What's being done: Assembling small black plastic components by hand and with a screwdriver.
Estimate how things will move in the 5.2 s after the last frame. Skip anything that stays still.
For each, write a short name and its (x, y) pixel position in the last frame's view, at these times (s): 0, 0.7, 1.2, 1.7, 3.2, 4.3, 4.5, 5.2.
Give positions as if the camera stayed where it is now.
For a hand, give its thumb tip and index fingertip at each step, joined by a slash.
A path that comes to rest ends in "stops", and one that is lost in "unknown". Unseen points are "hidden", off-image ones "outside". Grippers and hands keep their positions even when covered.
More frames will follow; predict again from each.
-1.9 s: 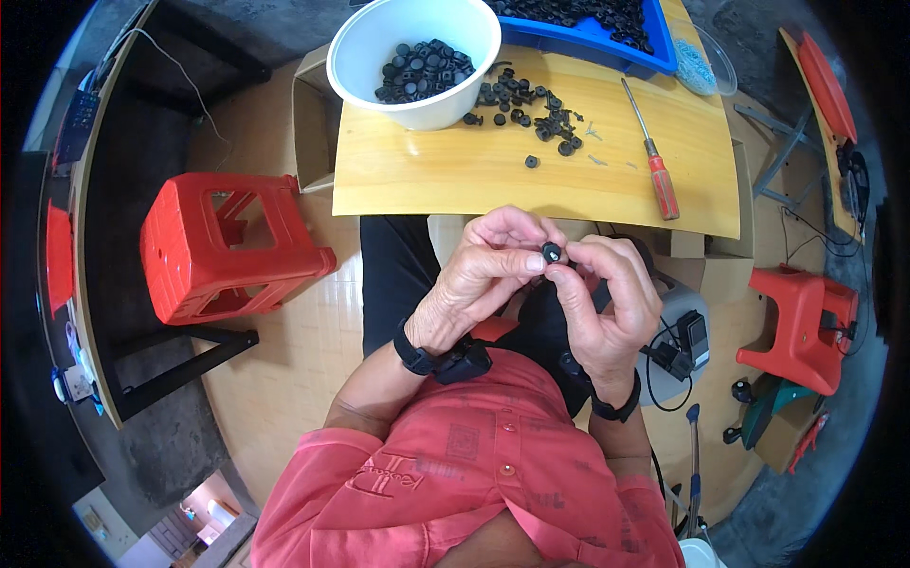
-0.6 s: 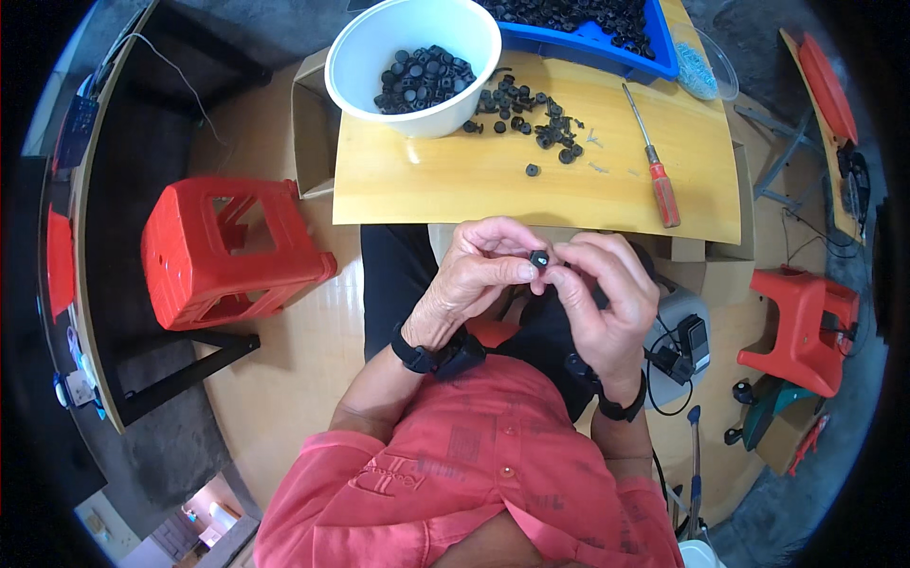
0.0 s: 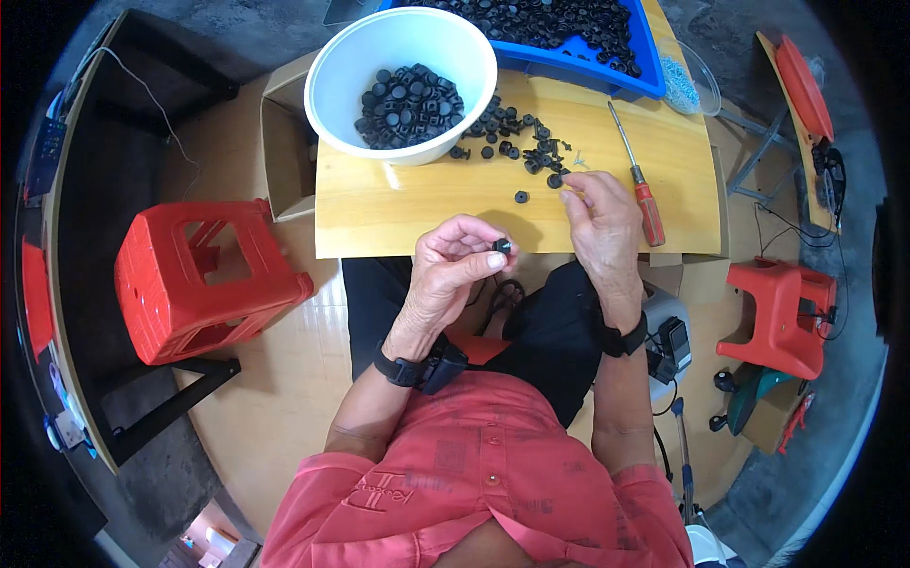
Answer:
small black plastic plunger with spring: (502, 247) (520, 256) (532, 289) (529, 303) (549, 299) (556, 315) stops
round black plastic cap: (555, 180) (559, 252) (564, 304) (579, 317) (577, 327) (585, 311) (583, 310) (591, 319)
left hand: (499, 259)/(496, 241) (513, 268)/(516, 246) (518, 303)/(530, 275) (516, 312)/(531, 288) (544, 315)/(540, 287) (554, 330)/(556, 302) (554, 328)/(551, 305) (552, 323)/(554, 301)
right hand: (572, 194)/(574, 187) (559, 262)/(567, 237) (561, 308)/(565, 283) (565, 324)/(577, 300) (569, 330)/(580, 304) (579, 323)/(594, 292) (572, 320)/(586, 294) (580, 329)/(595, 298)

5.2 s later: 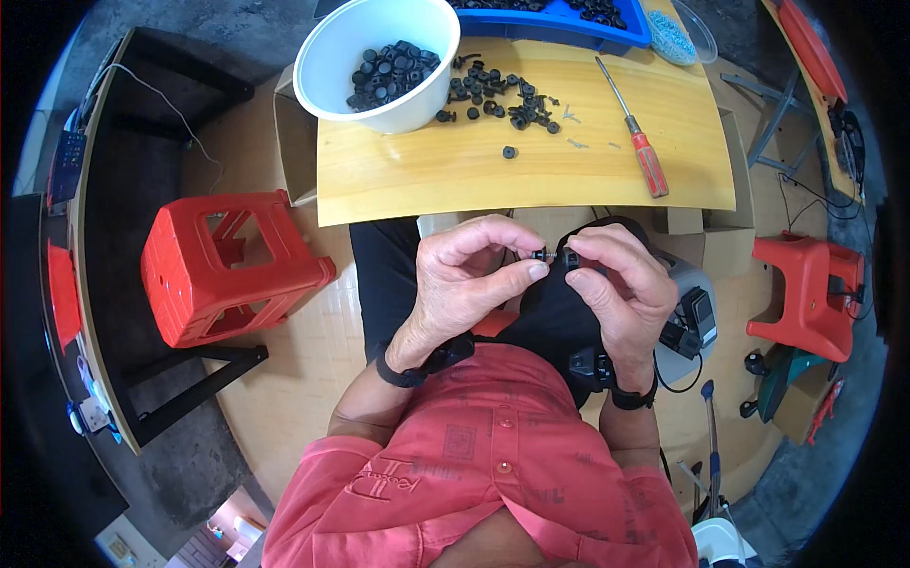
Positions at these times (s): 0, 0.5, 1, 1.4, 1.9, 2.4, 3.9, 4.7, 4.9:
small black plastic plunger with spring: (539, 256) (541, 259) (546, 265) (549, 271) (554, 273) (561, 276) (552, 300) (553, 297) (554, 292)
round black plastic cap: (570, 258) (563, 258) (559, 265) (560, 270) (564, 272) (568, 276) (557, 301) (554, 297) (555, 292)
left hand: (538, 271)/(537, 246) (540, 273)/(538, 251) (544, 278)/(543, 257) (545, 286)/(543, 262) (551, 287)/(551, 264) (552, 295)/(551, 268) (556, 332)/(568, 273) (555, 323)/(548, 275) (556, 316)/(545, 279)
right hand: (568, 277)/(579, 240) (562, 274)/(571, 239) (560, 280)/(570, 247) (562, 283)/(571, 253) (564, 286)/(577, 256) (563, 289)/(577, 263) (568, 305)/(557, 285) (570, 306)/(560, 277) (570, 299)/(563, 273)

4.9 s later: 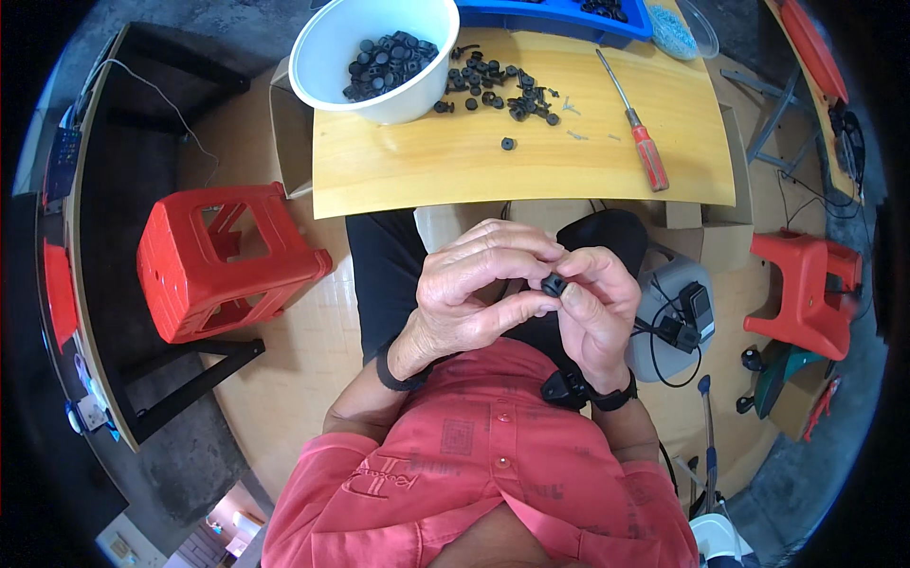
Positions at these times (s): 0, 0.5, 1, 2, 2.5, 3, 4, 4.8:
small black plastic plunger with spring: (553, 285) (548, 268) (542, 249) (550, 258) (529, 253) (536, 261) (546, 261) (534, 264)
round black plastic cap: (555, 285) (550, 268) (543, 249) (552, 258) (529, 253) (536, 261) (546, 261) (534, 264)
left hand: (555, 310)/(544, 272) (543, 296)/(548, 256) (527, 255)/(544, 237) (552, 289)/(560, 237) (533, 278)/(536, 245) (541, 276)/(541, 245) (550, 283)/(548, 245) (543, 286)/(536, 252)
right hand: (570, 293)/(562, 266) (561, 278)/(563, 259) (541, 269)/(549, 232) (564, 261)/(549, 245) (566, 264)/(545, 272) (558, 270)/(550, 264) (566, 260)/(533, 253) (551, 266)/(531, 266)

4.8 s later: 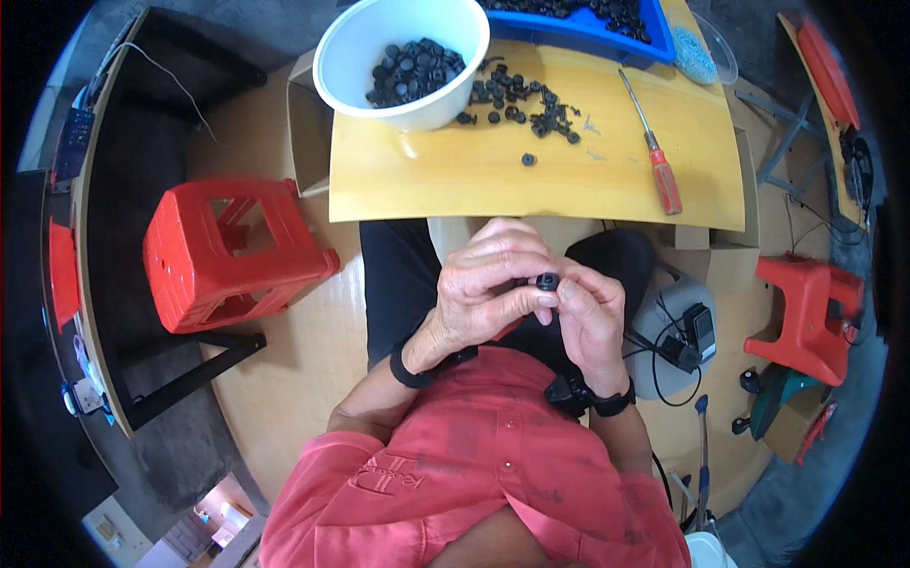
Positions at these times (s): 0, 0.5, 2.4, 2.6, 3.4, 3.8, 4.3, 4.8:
small black plastic plunger with spring: (547, 283) (480, 212) hidden hidden hidden hidden hidden hidden
round black plastic cap: (547, 283) (480, 212) hidden hidden hidden hidden hidden hidden
small black plastic plunger: hidden hidden (550, 168) (547, 173) (540, 179) (590, 179) (591, 192) (566, 193)
round black plastic cap: hidden hidden (546, 166) (542, 172) (533, 176) (520, 157) (525, 133) (525, 133)
left hand: (555, 305)/(551, 271) (487, 232)/(486, 190) (545, 182)/(540, 158) (543, 189)/(538, 165) (523, 185)/(527, 168) (513, 164)/(518, 146) (526, 164)/(524, 145) (554, 189)/(562, 179)
right hand: (564, 286)/(544, 285) (573, 239)/(558, 234) (565, 179)/(566, 158) (558, 178)/(557, 161) (548, 186)/(549, 165) (593, 187)/(593, 165) (593, 202)/(598, 184) (568, 201)/(576, 189)

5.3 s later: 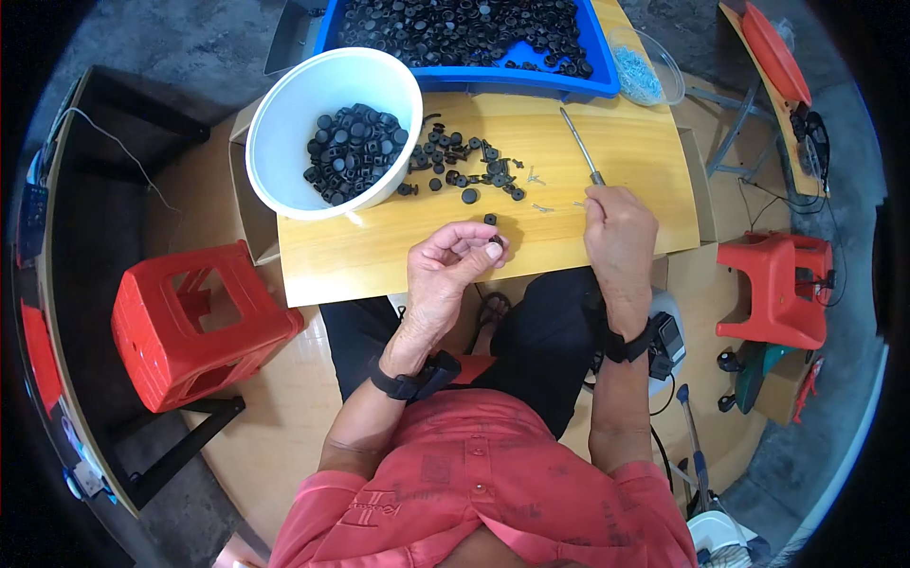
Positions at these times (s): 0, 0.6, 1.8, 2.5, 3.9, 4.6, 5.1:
small black plastic plunger: (496, 243) (494, 250) (516, 322) (518, 330) (494, 302) (456, 272) (456, 271)
tiny metal spring: (580, 204) (570, 220) (529, 320) (527, 333) (498, 304) (459, 273) (459, 272)
left hand: (493, 250)/(493, 232) (489, 257)/(491, 239) (496, 327)/(508, 306) (499, 337)/(510, 315) (490, 318)/(488, 291) (450, 285)/(451, 259) (450, 284)/(451, 257)
right hand: (598, 199)/(596, 197) (581, 223)/(577, 223) (542, 318)/(541, 308) (534, 333)/(541, 326) (509, 300)/(513, 298) (507, 226)/(505, 211) (500, 221)/(498, 207)

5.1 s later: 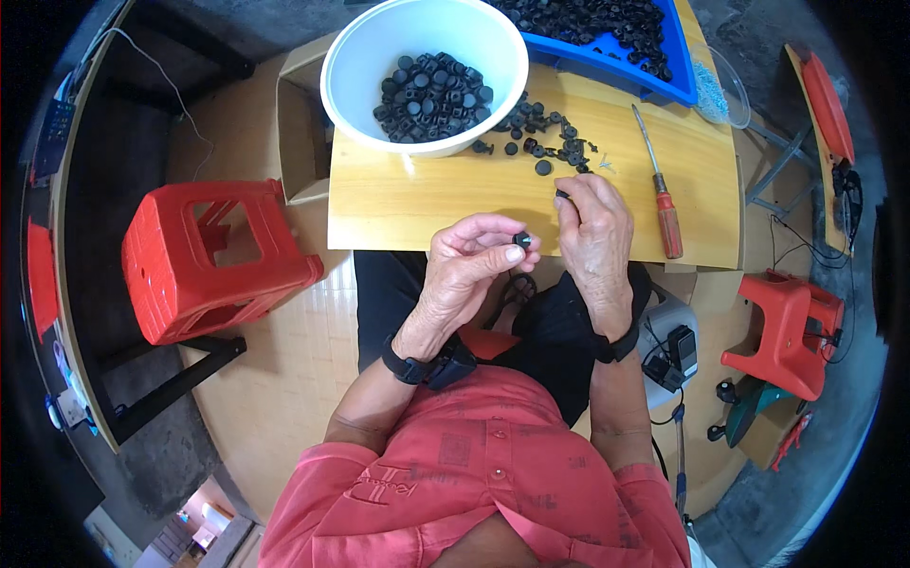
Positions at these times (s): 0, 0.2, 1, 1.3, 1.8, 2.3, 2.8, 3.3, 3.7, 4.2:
small black plastic plunger: (522, 240) (515, 233) (519, 238) (534, 265) (543, 306) (546, 313) (546, 311) (541, 310) (554, 318) (553, 311)
round black plastic cap: (543, 168) (543, 168) (554, 193) (572, 258) (585, 310) (583, 333) (583, 336) (581, 330) (580, 313) (577, 307)
tiny metal spring: (526, 241) (520, 235) (524, 240) (540, 267) (548, 309) (551, 314) (550, 314) (545, 312) (563, 319) (564, 314)
left hand: (513, 251)/(518, 225) (511, 247)/(514, 221) (511, 250)/(513, 223) (528, 280)/(529, 248) (531, 320)/(543, 290) (524, 322)/(548, 294) (524, 327)/(552, 295) (523, 318)/(541, 294) (538, 325)/(549, 304) (543, 320)/(546, 297)
right hand: (566, 200)/(567, 186) (572, 196)/(574, 182) (557, 206)/(558, 182) (580, 262)/(571, 238) (594, 315)/(591, 289) (572, 352)/(587, 318) (569, 353)/(586, 324) (569, 347)/(587, 311) (575, 329)/(583, 295) (572, 324)/(585, 293)

